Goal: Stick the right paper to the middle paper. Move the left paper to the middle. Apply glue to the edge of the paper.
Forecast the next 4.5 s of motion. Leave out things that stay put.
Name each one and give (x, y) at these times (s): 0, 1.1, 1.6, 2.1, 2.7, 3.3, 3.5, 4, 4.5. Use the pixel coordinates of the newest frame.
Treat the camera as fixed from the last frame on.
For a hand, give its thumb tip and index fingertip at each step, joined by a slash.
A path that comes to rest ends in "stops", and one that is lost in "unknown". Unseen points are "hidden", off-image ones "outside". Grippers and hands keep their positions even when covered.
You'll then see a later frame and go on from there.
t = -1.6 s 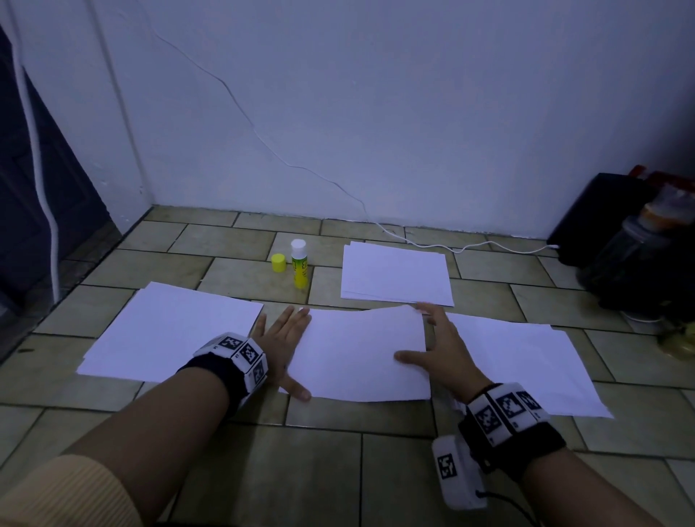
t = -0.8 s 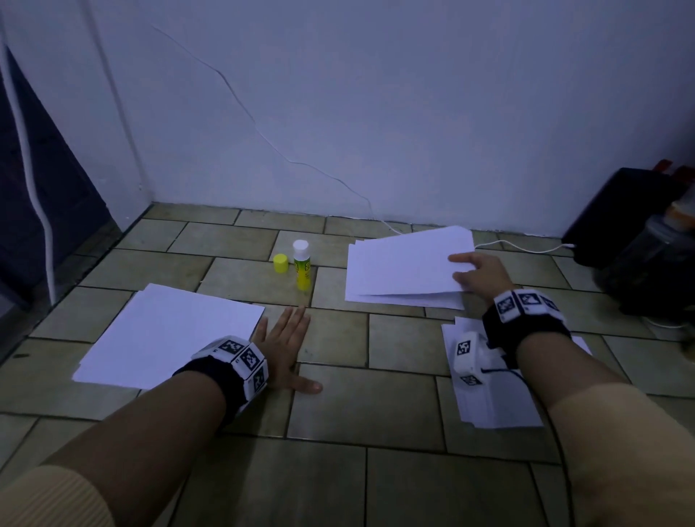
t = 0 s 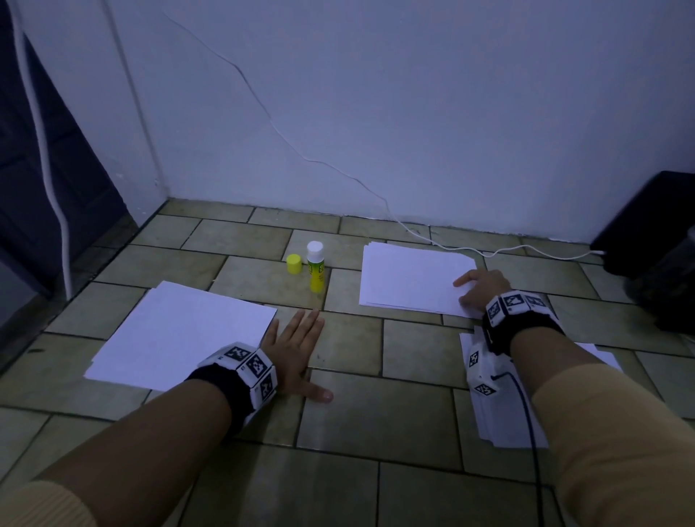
white paper sheet: (182, 335) (182, 335) (184, 339) (243, 324) (350, 366) (348, 363) (348, 362) (347, 364) (353, 359)
yellow glue stick: (316, 267) (316, 267) (316, 267) (316, 267) (316, 267) (316, 267) (316, 267) (319, 267) (427, 297)
left hand: (346, 398)/(321, 316) (315, 368)/(306, 320) (242, 359)/(222, 319) (282, 318)/(277, 294) (358, 376)/(368, 350) (338, 393)/(369, 350) (339, 391)/(370, 350) (339, 392)/(360, 357) (358, 393)/(379, 348)
right hand: (466, 300)/(454, 287) (447, 448)/(500, 354) (445, 447)/(499, 355) (450, 442)/(499, 354) unknown

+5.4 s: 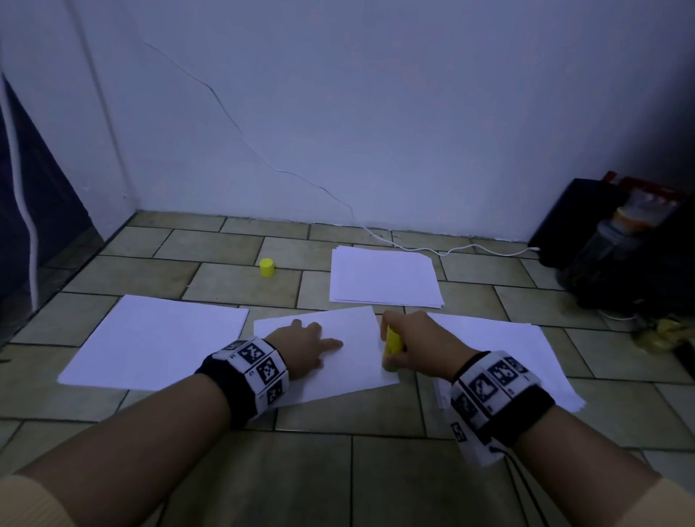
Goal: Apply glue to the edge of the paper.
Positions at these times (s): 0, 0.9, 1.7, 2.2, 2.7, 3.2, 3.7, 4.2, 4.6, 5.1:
white paper sheet: (326, 354) (321, 371) (328, 376) (337, 368) (339, 367) (331, 383) (343, 365) (344, 365) (343, 367) (339, 356)
yellow glue stick: (392, 347) (337, 291) (397, 381) (392, 301) (385, 325) (409, 314) (353, 293) (359, 312) (409, 343) (395, 269)
left hand: (321, 360)/(340, 339) (325, 386)/(318, 344) (321, 379)/(351, 358) (330, 379)/(336, 341) (328, 372)/(346, 332) (332, 359)/(335, 338) (313, 364)/(310, 336) (299, 355)/(315, 323) (301, 353)/(315, 321) (296, 364)/(297, 322)
right hand: (386, 363)/(383, 337) (335, 299)/(341, 285) (398, 384)/(391, 368) (383, 303)/(395, 294) (387, 326)/(386, 313) (403, 321)/(412, 311) (346, 299)/(356, 286) (358, 321)/(357, 303) (406, 352)/(404, 335) (399, 268)/(403, 272)

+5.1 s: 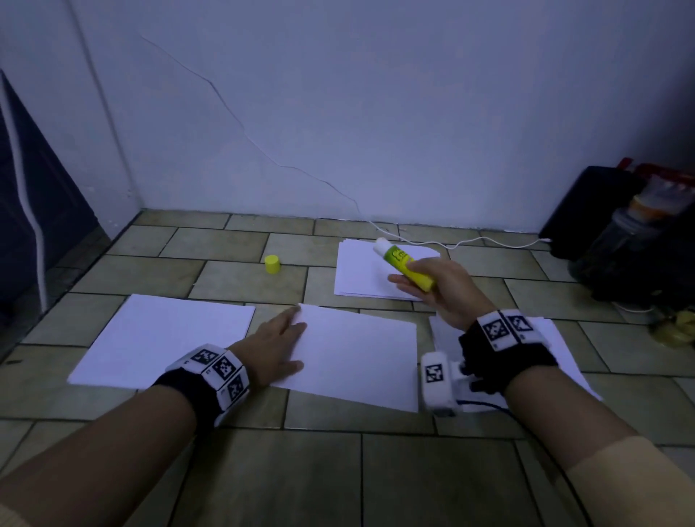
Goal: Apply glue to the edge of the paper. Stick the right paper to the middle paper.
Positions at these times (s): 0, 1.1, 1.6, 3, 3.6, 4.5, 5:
white paper sheet: (347, 355) (343, 341) (343, 341) hidden hidden hidden hidden
white paper sheet: (548, 348) (548, 348) (507, 355) (373, 343) (370, 345) (361, 349) (357, 348)
yellow glue stick: (403, 264) (293, 266) stops
left hand: (303, 362)/(304, 319) (315, 362)/(300, 318) (317, 372)/(302, 318) (320, 374)/(300, 320) (316, 372)/(301, 319) (308, 391)/(307, 313) (298, 371)/(297, 309)
right hand: (408, 263)/(412, 267) (300, 281)/(319, 253) (458, 383)/(493, 315) (329, 351)/(353, 316) (327, 350)/(355, 315) (319, 335)/(342, 325) (329, 359)/(340, 325)

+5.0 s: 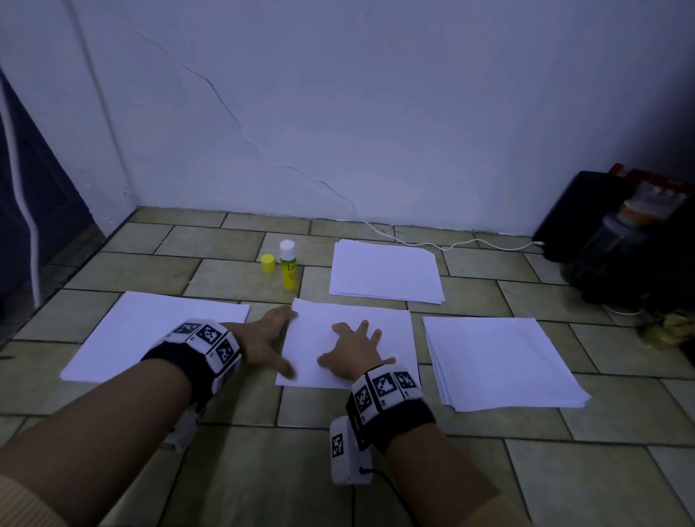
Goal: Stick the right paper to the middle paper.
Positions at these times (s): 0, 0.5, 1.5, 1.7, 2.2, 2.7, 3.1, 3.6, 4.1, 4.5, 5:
white paper sheet: (350, 344) (348, 346) (351, 345) (350, 345) (346, 350) (336, 387) (335, 378) (338, 379) (346, 363) (340, 358) (341, 357)
left hand: (292, 370)/(292, 308) (292, 362)/(298, 313) (296, 378)/(304, 305) (295, 380)/(300, 305) (286, 379)/(291, 316) (307, 377)/(313, 352) (309, 399)/(297, 317) (307, 393)/(297, 314) (297, 376)/(295, 335) (300, 388)/(285, 320) (306, 376)/(280, 330)
right hand: (323, 357)/(335, 324) (323, 373)/(335, 326) (295, 377)/(309, 307) (312, 371)/(329, 310) (358, 374)/(378, 320) (321, 346)/(330, 328) (304, 361)/(304, 315) (350, 362)/(364, 320) (318, 355)/(317, 332) (311, 355)/(305, 320) (367, 348)/(383, 312)

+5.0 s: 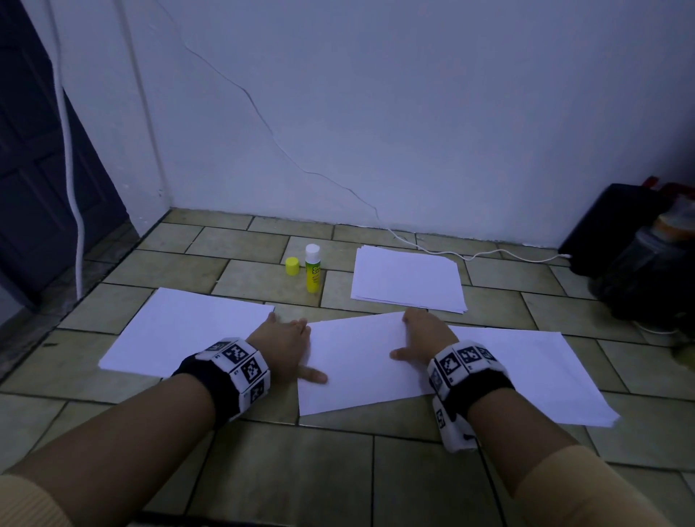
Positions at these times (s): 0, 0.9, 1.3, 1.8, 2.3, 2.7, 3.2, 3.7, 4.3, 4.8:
white paper sheet: (363, 361) (367, 379) (364, 383) (362, 365) (363, 361) (362, 358) (367, 346) (418, 260) (405, 277) (405, 277)
left hand: (326, 377)/(302, 332) (334, 389)/(320, 320) (321, 343)/(330, 320) (332, 378)/(314, 333) (331, 377)/(313, 321) (332, 377)/(314, 319) (336, 371)/(312, 318) (340, 375)/(314, 317) (341, 374)/(318, 316) (338, 366)/(318, 316)
right hand: (387, 354)/(403, 319) (360, 351)/(360, 321) (369, 367)/(361, 325) (400, 405)/(390, 330) (406, 399)/(412, 314) (392, 381)/(408, 301) (419, 354)/(410, 338) (470, 275)/(454, 260) (432, 296)/(440, 283) (432, 288)/(440, 279)

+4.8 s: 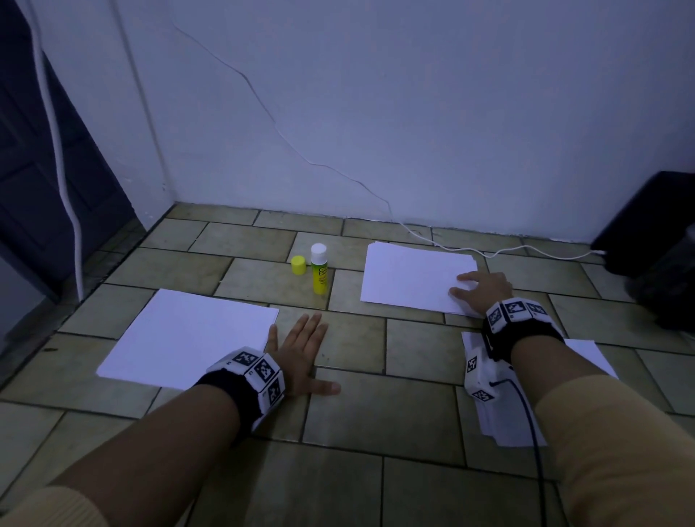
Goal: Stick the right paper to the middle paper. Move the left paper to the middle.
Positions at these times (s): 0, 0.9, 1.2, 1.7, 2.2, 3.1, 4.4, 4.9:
white paper sheet: (190, 339) (190, 339) (190, 339) (190, 339) (191, 340) (343, 357) (349, 364) (346, 367)
left hand: (344, 384)/(326, 320) (339, 381)/(317, 328) (337, 382)/(316, 332) (315, 384)/(307, 320) (242, 365)/(224, 323) (378, 381)/(371, 368) (362, 409)/(381, 356) (366, 410)/(370, 349)
right hand: (450, 290)/(458, 280) (443, 433)/(506, 360) (439, 433)/(505, 359) (432, 438)/(502, 357) (430, 436)/(503, 356) (438, 435)/(505, 355) (352, 291)/(363, 288) (315, 272)/(328, 269)

